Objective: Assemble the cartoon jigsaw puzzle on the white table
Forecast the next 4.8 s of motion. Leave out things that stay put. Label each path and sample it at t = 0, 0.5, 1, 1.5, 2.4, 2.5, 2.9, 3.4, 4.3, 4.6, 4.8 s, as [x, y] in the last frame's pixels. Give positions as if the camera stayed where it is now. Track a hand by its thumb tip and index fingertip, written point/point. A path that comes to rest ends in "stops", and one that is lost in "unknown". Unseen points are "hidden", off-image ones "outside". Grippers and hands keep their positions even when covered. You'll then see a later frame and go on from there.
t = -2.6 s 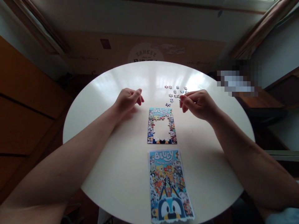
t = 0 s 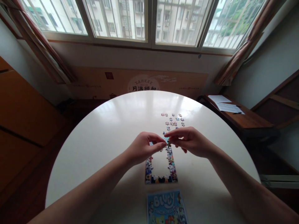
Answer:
small colorful jigsaw piece: [167, 141] [165, 140] [163, 142] [163, 141] [163, 149] stops
left hand: [167, 145]/[167, 147] [164, 142]/[164, 145] [165, 139]/[162, 145] [163, 138]/[159, 146] [160, 146]/[162, 146] [160, 147]/[162, 148] [160, 148]/[162, 149] [159, 148]/[162, 149] [150, 132]/[151, 132] [144, 127]/[147, 123] [142, 125]/[144, 120]
right hand: [171, 142]/[164, 138] [168, 145]/[163, 137] [163, 152]/[163, 138] [161, 151]/[165, 144] [168, 151]/[164, 153] [167, 151]/[164, 153] [167, 152]/[164, 154] [167, 149]/[164, 151] [172, 138]/[183, 148] [174, 130]/[179, 145] [177, 127]/[180, 143]

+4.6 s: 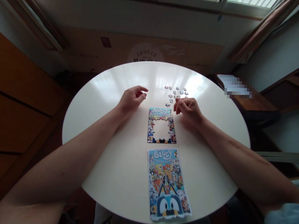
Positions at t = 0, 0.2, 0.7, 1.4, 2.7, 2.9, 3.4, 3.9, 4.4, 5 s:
small colorful jigsaw piece: [183, 102] [183, 102] [183, 102] [183, 102] [183, 102] [183, 102] [184, 101] [186, 104] [190, 107] [191, 107]
left hand: [145, 97]/[148, 93] [142, 94]/[144, 91] [136, 91]/[137, 90] [136, 92]/[137, 95] [140, 95]/[140, 100] [140, 95]/[140, 100] [141, 96]/[141, 100] stops
right hand: [176, 99]/[179, 115] [179, 97]/[181, 112] [195, 91]/[195, 103] [192, 87]/[188, 91] [203, 84]/[197, 84] [191, 93]/[188, 94] [184, 103]/[181, 102] [186, 105]/[186, 105] [191, 109]/[192, 108] [191, 111]/[194, 111]

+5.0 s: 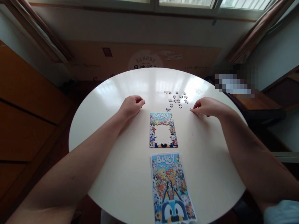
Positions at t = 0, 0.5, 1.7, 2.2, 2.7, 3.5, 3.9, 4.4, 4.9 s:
small colorful jigsaw piece: [191, 110] [192, 113] [165, 118] [162, 109] [161, 113] [159, 125] stops
left hand: [144, 102]/[144, 105] [143, 103]/[144, 106] [165, 121]/[163, 124] [162, 110]/[160, 113] [159, 112]/[158, 116] [155, 122]/[160, 126] [154, 121]/[160, 125] [155, 122]/[160, 125] [156, 121]/[162, 123]
right hand: [192, 113]/[195, 114] [193, 116]/[196, 116] [166, 123]/[165, 122] [163, 117]/[163, 113] [165, 118]/[162, 119] [163, 129]/[161, 131] [164, 127]/[160, 128] [165, 125]/[161, 126] [165, 127]/[163, 127]

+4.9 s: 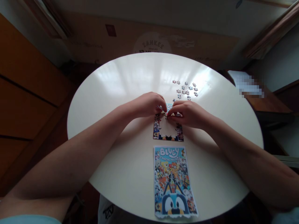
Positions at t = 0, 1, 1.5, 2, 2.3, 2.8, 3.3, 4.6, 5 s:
left hand: [160, 111]/[167, 114] [143, 85]/[148, 83] [133, 85]/[133, 80] [133, 85]/[132, 80] [130, 85]/[132, 80] [128, 80]/[131, 78] [126, 70]/[132, 84] [131, 75]/[133, 86] [133, 72]/[136, 86]
right hand: [170, 118]/[167, 118] [195, 85]/[194, 92] [240, 75]/[225, 88] [220, 80]/[216, 90] [211, 79]/[202, 86] [202, 91]/[199, 82] [209, 95]/[208, 90] [202, 87]/[198, 87] [197, 89]/[193, 89]

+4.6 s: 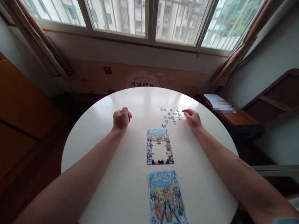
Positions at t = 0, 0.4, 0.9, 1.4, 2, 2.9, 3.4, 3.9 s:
right hand: [185, 114]/[182, 113] [182, 115]/[179, 115] [181, 118]/[176, 117] [178, 118]/[177, 117] [177, 119]/[177, 117] [176, 119]/[175, 117] [188, 113]/[184, 110] [188, 117]/[183, 111]

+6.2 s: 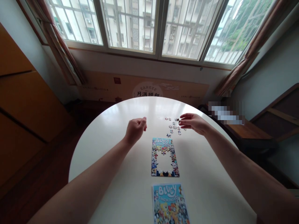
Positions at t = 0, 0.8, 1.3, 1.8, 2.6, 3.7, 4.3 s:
small colorful jigsaw piece: [178, 119] [167, 140] [166, 140] [165, 142] [169, 146] [168, 151] [168, 151]
left hand: [146, 119]/[145, 131] [165, 141]/[163, 145] [165, 141]/[163, 145] [165, 143]/[162, 146] [162, 143]/[161, 145] [157, 149]/[164, 152] [158, 148]/[164, 152]
right hand: [178, 121]/[180, 119] [174, 134]/[173, 132] [169, 144]/[168, 143] [168, 147]/[165, 147] [172, 149]/[169, 151] [171, 155]/[170, 156] [172, 154]/[170, 156]

